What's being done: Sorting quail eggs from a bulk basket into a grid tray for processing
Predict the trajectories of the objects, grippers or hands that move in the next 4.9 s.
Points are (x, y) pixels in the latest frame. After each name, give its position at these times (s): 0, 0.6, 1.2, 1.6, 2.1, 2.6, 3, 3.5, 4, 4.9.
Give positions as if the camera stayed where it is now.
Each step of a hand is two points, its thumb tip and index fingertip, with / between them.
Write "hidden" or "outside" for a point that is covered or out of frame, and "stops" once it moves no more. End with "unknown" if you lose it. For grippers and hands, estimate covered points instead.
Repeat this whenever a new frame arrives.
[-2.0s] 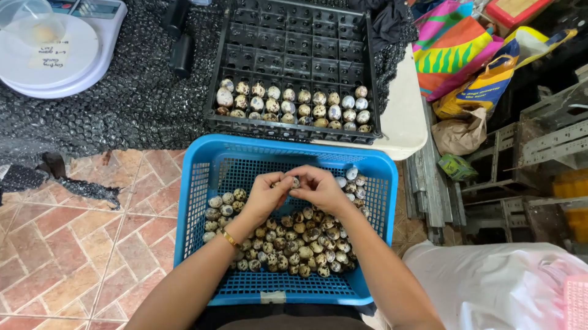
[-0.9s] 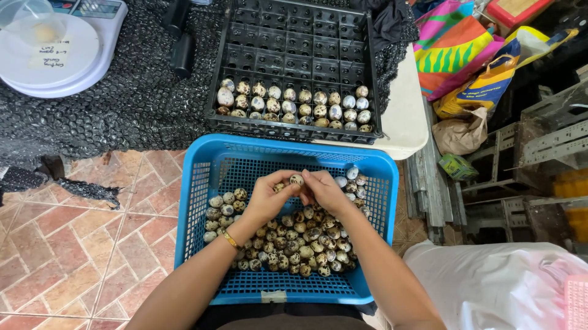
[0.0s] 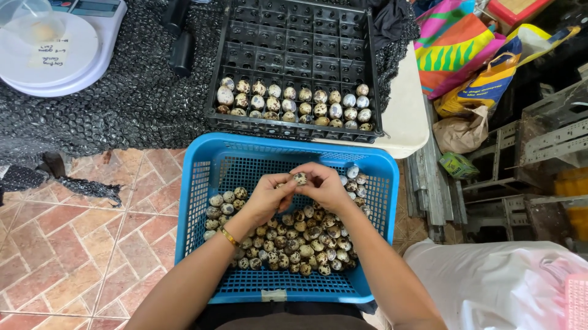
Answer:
left hand: (296, 180)/(296, 191) (285, 171)/(294, 176) (288, 173)/(293, 183) (289, 173)/(299, 182) (290, 177)/(293, 184) (296, 187)/(297, 180) (290, 179)/(301, 171) (296, 182)/(306, 172) (282, 165)/(298, 171) (295, 181)/(301, 176)
right hand: (291, 188)/(291, 169) (294, 178)/(289, 162) (292, 189)/(289, 169) (292, 190)/(288, 171) (292, 188)/(289, 165) (290, 191)/(287, 172) (283, 191)/(283, 172) (283, 195)/(279, 174) (288, 186)/(285, 166) (286, 191)/(283, 171)

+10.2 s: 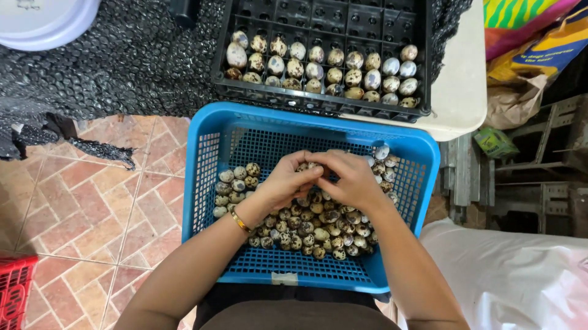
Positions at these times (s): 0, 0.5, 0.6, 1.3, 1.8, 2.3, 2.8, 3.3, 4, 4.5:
speckled quail egg: (313, 168) (319, 162) (319, 163) (315, 162) (314, 166) (319, 169) (325, 161) (317, 163) stops
left hand: (321, 168)/(319, 168) (310, 157)/(318, 164) (311, 157)/(318, 165) (316, 161)/(321, 155) (321, 168)/(318, 166) (287, 141)/(311, 164) (314, 163)/(324, 167) (315, 164)/(323, 164) (310, 153)/(317, 170) (312, 156)/(318, 172)
right hand: (308, 171)/(303, 155) (313, 166)/(312, 151) (313, 167)/(312, 152) (316, 166)/(308, 145) (312, 171)/(307, 157) (307, 174)/(309, 161) (313, 167)/(316, 148) (317, 163)/(311, 149) (314, 166)/(311, 145) (310, 171)/(311, 147)

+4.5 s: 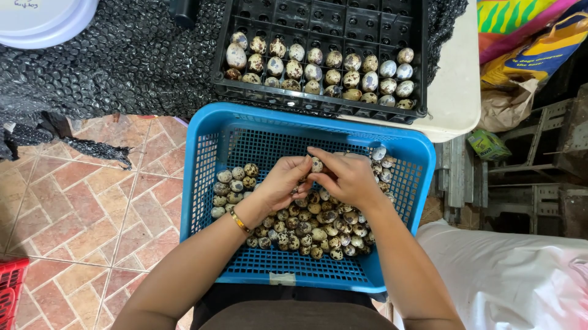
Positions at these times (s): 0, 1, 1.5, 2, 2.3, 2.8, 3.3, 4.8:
right hand: (309, 171)/(310, 148) (319, 165)/(311, 156) (319, 163)/(310, 155) (316, 166)/(309, 153) (312, 168)/(310, 147) (307, 173)/(306, 151) (312, 167)/(309, 152) (313, 166)/(310, 149)

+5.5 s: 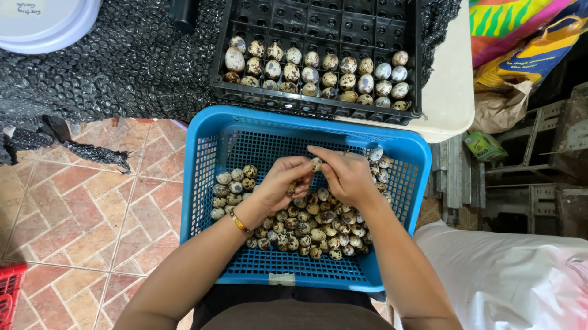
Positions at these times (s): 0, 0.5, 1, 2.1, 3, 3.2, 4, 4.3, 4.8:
speckled quail egg: (316, 164) (317, 167) (318, 172) (314, 164) (318, 169) (318, 168) (322, 160) (325, 158) (400, 116)
speckled quail egg: hidden hidden hidden hidden hidden hidden (301, 178) (300, 163) (298, 161)
left hand: (311, 163)/(315, 172) (312, 164)/(315, 174) (313, 165)/(317, 173) (310, 163)/(314, 170) (312, 164)/(317, 171) (312, 164)/(316, 172) (308, 157)/(315, 172) (308, 167)/(310, 162) (303, 161)/(306, 155)
right hand: (324, 163)/(309, 147) (309, 178)/(307, 150) (305, 182)/(302, 152) (313, 171)/(305, 147) (314, 173)/(304, 150) (314, 172)/(306, 146) (312, 167)/(318, 155) (315, 158)/(313, 151) (392, 114)/(389, 105)

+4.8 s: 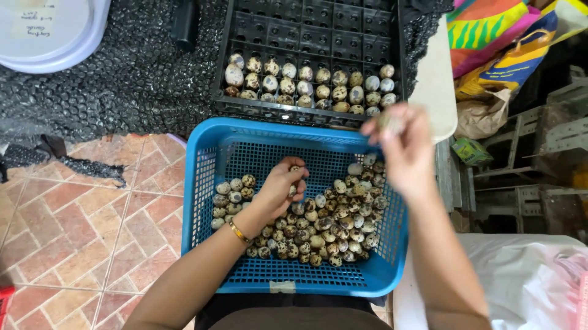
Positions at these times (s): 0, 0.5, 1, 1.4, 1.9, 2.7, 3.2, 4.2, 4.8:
speckled quail egg: (390, 124) (375, 62) (370, 64) (373, 68) stops
speckled quail egg: (295, 170) (296, 171) (297, 172) (301, 170) (300, 176) (314, 165) (327, 157) stops
speckled quail egg: (292, 190) (295, 192) hidden hidden hidden (290, 189) (286, 178) (290, 158) (296, 161)
left hand: (300, 169)/(303, 164) (305, 174)/(305, 168) (305, 174)/(306, 169) (308, 172)/(312, 167) (295, 159)/(313, 168) (294, 153)/(309, 171) (293, 165)/(300, 164) (295, 160)/(300, 152) (291, 156)/(305, 155)
right hand: (382, 122)/(379, 114) (371, 67)/(374, 61) (364, 63)/(371, 58) (316, 172)/(313, 168) (301, 188)/(301, 167) (308, 173)/(311, 159) (335, 153)/(316, 148) (337, 151)/(322, 154) (333, 155)/(321, 154)

